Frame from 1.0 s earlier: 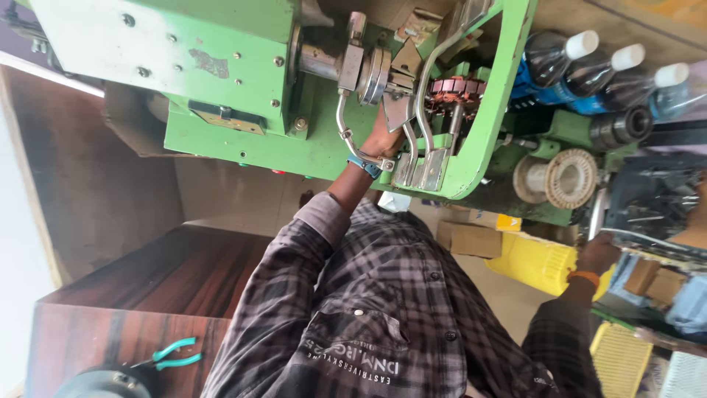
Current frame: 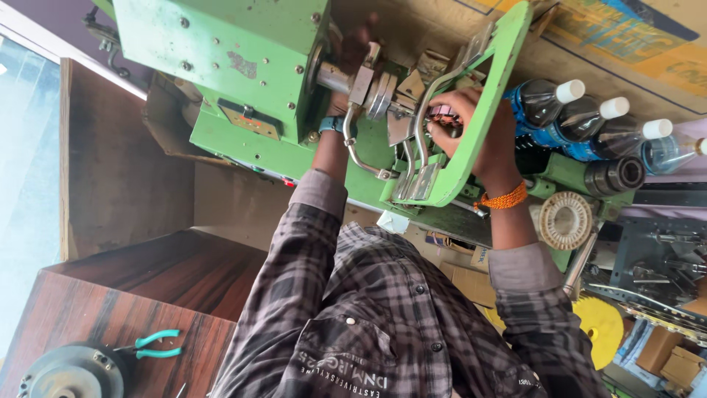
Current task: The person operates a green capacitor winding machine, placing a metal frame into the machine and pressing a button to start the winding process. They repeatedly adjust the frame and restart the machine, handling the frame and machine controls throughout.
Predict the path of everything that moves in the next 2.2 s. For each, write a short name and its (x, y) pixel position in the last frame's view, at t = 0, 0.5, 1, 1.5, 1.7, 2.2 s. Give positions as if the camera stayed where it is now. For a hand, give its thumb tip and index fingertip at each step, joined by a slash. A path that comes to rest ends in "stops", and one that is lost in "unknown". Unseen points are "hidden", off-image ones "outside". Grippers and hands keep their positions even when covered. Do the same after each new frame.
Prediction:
metal winding flyer arm with handle: (362, 84) (358, 91) (353, 69) (342, 74) stops
copper-wound metal stator frame: (446, 115) (441, 117) (438, 96) (419, 78) (415, 75) (415, 83)
left hand: (367, 50)/(376, 38) (348, 134)/(330, 109) (345, 97)/(334, 77) (227, 171)/(240, 159) (227, 168)/(245, 154) (230, 166)/(252, 155)
right hand: (430, 126)/(436, 105) (428, 123)/(434, 105) (421, 105)/(432, 96) (397, 84)/(401, 71) (391, 85)/(389, 70) (397, 94)/(397, 73)

